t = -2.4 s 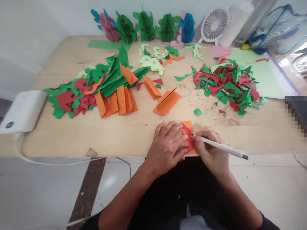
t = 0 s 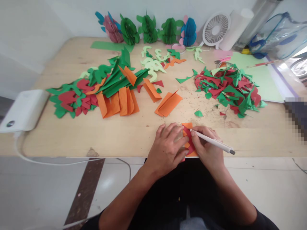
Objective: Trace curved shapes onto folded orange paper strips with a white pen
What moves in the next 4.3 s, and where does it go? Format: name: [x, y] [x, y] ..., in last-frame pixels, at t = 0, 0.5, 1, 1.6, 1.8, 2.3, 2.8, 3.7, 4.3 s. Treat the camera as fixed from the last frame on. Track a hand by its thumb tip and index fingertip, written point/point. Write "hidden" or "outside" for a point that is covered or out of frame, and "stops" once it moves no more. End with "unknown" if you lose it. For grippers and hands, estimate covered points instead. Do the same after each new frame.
white pen: [212, 141] [225, 151] [226, 159] [223, 151] [223, 150] [222, 150] [221, 150] [221, 152] [224, 155]
right hand: [192, 132]/[191, 134] [201, 138]/[199, 135] [201, 147]/[201, 144] [198, 142]/[198, 143] [198, 143]/[198, 143] [197, 141]/[197, 143] [197, 141]/[197, 143] [198, 142]/[198, 144] [200, 144]/[200, 146]

